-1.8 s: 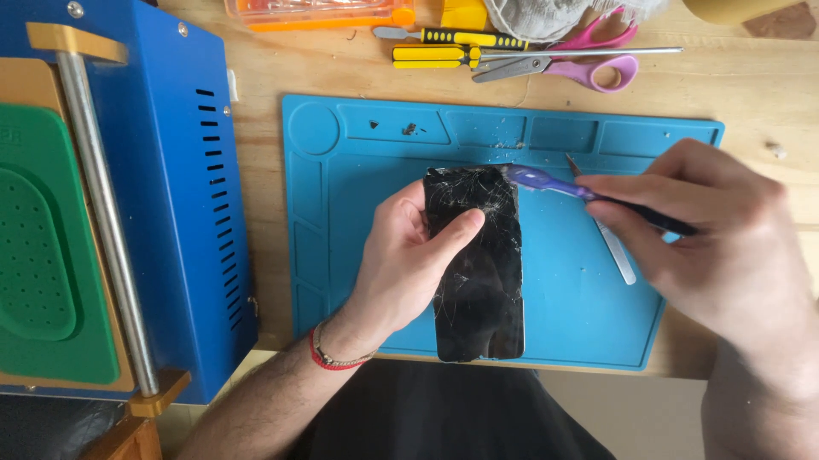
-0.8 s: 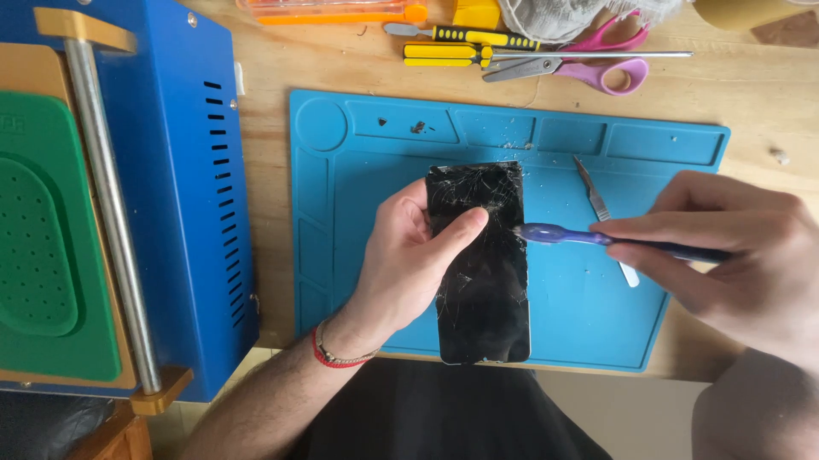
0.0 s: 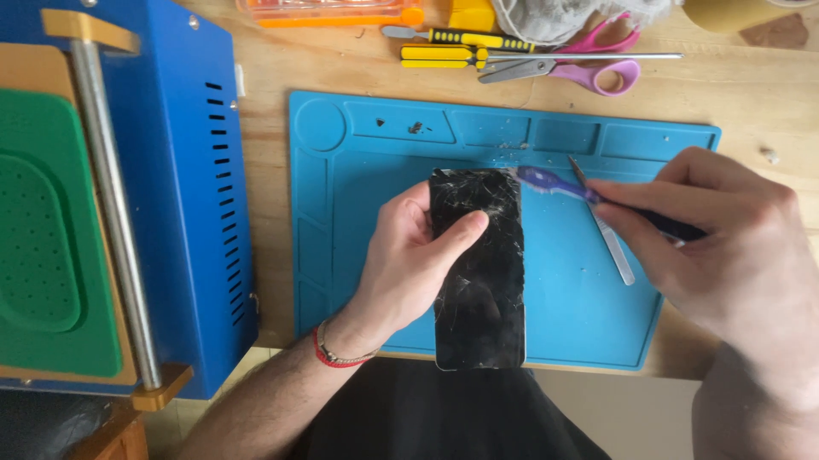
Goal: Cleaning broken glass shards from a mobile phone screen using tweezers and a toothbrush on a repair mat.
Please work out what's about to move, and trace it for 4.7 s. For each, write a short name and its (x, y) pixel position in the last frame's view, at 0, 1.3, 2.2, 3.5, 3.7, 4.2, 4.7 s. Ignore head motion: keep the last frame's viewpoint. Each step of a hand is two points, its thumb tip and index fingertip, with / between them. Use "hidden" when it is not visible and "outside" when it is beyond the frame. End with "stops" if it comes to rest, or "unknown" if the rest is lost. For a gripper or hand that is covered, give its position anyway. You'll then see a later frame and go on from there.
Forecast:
purple toothbrush: (610, 201) (597, 213) (604, 216) (603, 195) (595, 213) (603, 198) (702, 162)
left hand: (486, 214)/(464, 227) (488, 218)/(476, 225) (487, 217)/(471, 227) (486, 216)/(468, 227) (484, 210)/(472, 215) (485, 212)/(476, 215) (485, 220)/(451, 239)
right hand: (600, 206)/(597, 178) (591, 217)/(587, 196) (595, 219)/(591, 198) (594, 195)/(596, 173) (586, 215)/(586, 194) (595, 203)/(596, 182) (695, 171)/(696, 145)

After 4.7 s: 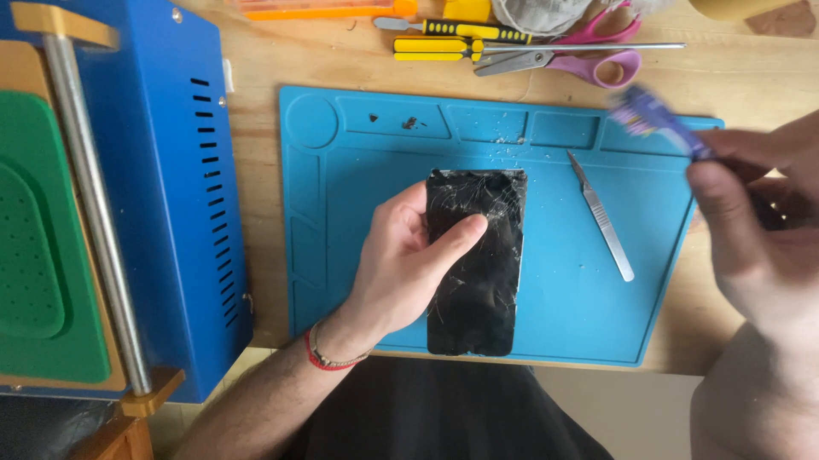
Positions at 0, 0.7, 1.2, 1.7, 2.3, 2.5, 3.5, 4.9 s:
cracked black phone screen: (475, 262) (505, 311) (526, 335) (530, 342) (535, 330) (538, 330) (536, 345) (524, 354)
purple toothbrush: (706, 156) (722, 193) (697, 262) (693, 264) (710, 275) (714, 277) (714, 273) (693, 259)
left hand: (484, 218)/(450, 237) (510, 302)/(518, 273) (538, 325)/(546, 298) (544, 343)/(561, 309) (540, 326)/(562, 305) (542, 327)/(562, 309) (542, 338)/(557, 315) (542, 335)/(554, 312)
right hand: (699, 165)/(700, 139) (651, 188)/(648, 182) (606, 306)/(592, 306) (608, 314)/(589, 319) (613, 324)/(599, 318) (615, 328)/(601, 320) (619, 328)/(601, 322) (611, 315)/(598, 312)

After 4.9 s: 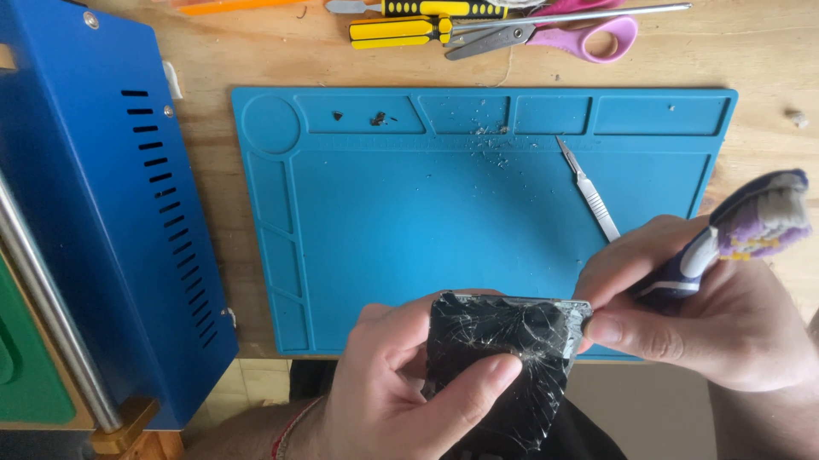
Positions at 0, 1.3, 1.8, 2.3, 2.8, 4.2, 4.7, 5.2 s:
cracked black phone screen: (500, 373) (440, 275) (445, 275) (446, 274) (447, 273) (445, 270) (457, 266) (452, 259)
purple toothbrush: (691, 259) (570, 204) (563, 200) (560, 211) (566, 219) (621, 170) (688, 106) (700, 129)
left hand: (514, 359)/(531, 326) (443, 219)/(428, 238) (450, 219)/(445, 229) (454, 221)/(449, 228) (455, 222)/(438, 243) (451, 221)/(442, 233) (474, 237)/(466, 246) (465, 233)/(455, 248)
right hand: (598, 325)/(585, 320) (569, 196)/(555, 181) (563, 190)/(545, 176) (561, 203)/(544, 191) (568, 210)/(551, 198) (652, 174)/(624, 154) (672, 109)/(683, 92) (596, 189)/(602, 186)

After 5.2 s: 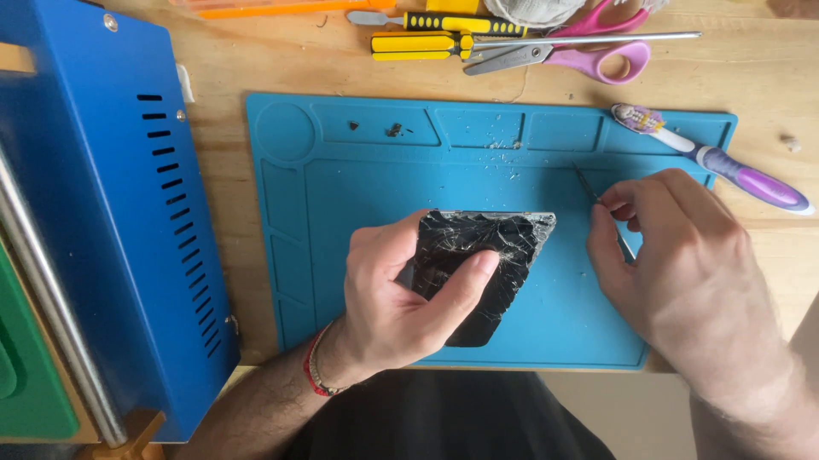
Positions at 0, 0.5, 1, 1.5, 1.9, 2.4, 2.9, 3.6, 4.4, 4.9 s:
cracked black phone screen: (475, 277) (474, 281) (497, 286) (496, 285) (494, 286) (510, 287) (489, 291) (475, 292) (485, 279) (491, 274)
silver metal scalpel: (612, 227) (641, 220) (653, 214) (657, 219) (705, 159) (620, 203) (662, 172) (664, 179) (665, 187) (702, 211)
left hand: (490, 252)/(477, 265) (487, 261)/(469, 277) (512, 282)/(504, 274) (511, 281)/(507, 273) (506, 276)/(490, 269) (523, 285)/(514, 275) (507, 265)/(504, 261) (491, 257)/(476, 274) (498, 261)/(490, 257) (503, 254)/(498, 251)
right hand: (605, 207)/(611, 204) (659, 243)/(622, 245) (568, 263)/(597, 230) (570, 260)/(596, 236) (689, 208)/(660, 193) (576, 257)/(578, 258) (666, 221)/(611, 198) (780, 185)/(760, 181) (604, 209)/(605, 201) (616, 214)/(630, 214)

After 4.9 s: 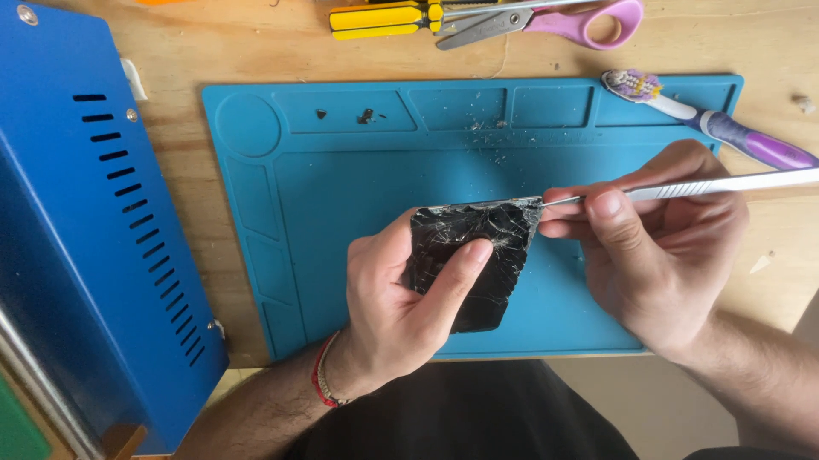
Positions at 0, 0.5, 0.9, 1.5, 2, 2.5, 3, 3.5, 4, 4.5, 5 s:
cracked black phone screen: (471, 264) (473, 266) (480, 273) (502, 303) (502, 312) (504, 305) (505, 302) (504, 300) (501, 298) (496, 295) (494, 293)
silver metal scalpel: (685, 189) (690, 192) (687, 182) (712, 272) (712, 307) (708, 296) (709, 299) (707, 299) (706, 297) (704, 291) (700, 277)
left hand: (482, 244)/(478, 240) (485, 245)/(482, 243) (489, 266)/(478, 258) (506, 302)/(519, 291) (506, 307)/(521, 302) (505, 301)/(523, 298) (504, 300)/(521, 296) (504, 298)/(525, 295) (505, 297)/(523, 286) (504, 293)/(517, 282) (503, 289)/(509, 277)
right hand: (604, 192)/(620, 191) (605, 191)/(627, 193) (611, 207)/(621, 199) (652, 279)/(660, 268) (655, 304)/(661, 305) (650, 294)/(658, 290) (660, 292)/(644, 298) (650, 289)/(609, 288) (640, 287)/(617, 287) (630, 278)/(596, 271) (645, 272)/(610, 274)

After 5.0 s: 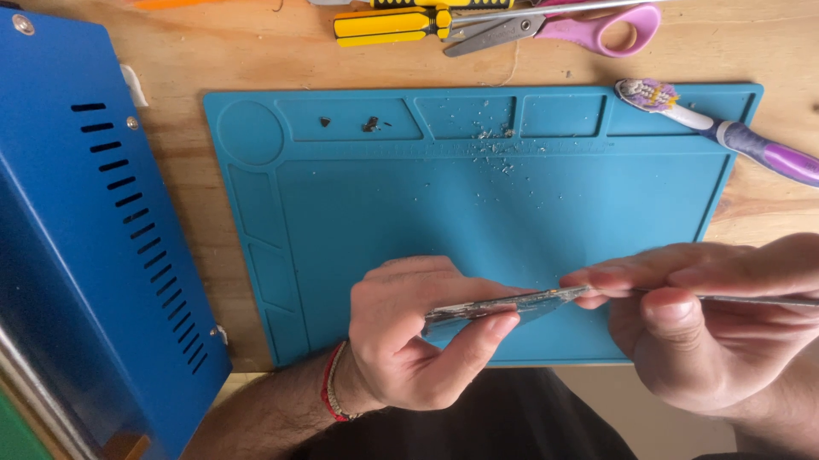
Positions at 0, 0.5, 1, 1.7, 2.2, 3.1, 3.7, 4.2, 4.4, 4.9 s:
cracked black phone screen: (502, 312) (501, 309) (498, 304) (496, 297) (492, 290) (493, 297) (489, 294) (483, 288) (491, 290) (494, 289)
silver metal scalpel: (714, 298) (713, 295) (710, 280) (703, 260) (698, 225) (705, 197) (704, 208) (698, 182) (678, 167) (666, 180)
left hand: (511, 309)/(517, 295) (513, 310)/(519, 293) (509, 306)/(509, 292) (507, 297)/(501, 281) (506, 283)/(496, 277) (505, 283)/(496, 275) (499, 288)/(493, 280) (500, 273)/(486, 267) (507, 279)/(500, 260) (513, 277)/(494, 276)
right hand: (657, 291)/(620, 289) (654, 287)/(632, 302) (642, 261)/(598, 269) (628, 260)/(604, 267) (635, 246)/(652, 227) (651, 212)/(646, 213) (662, 237)/(621, 224) (633, 224)/(636, 199) (599, 233)/(591, 215) (592, 232)/(587, 225)

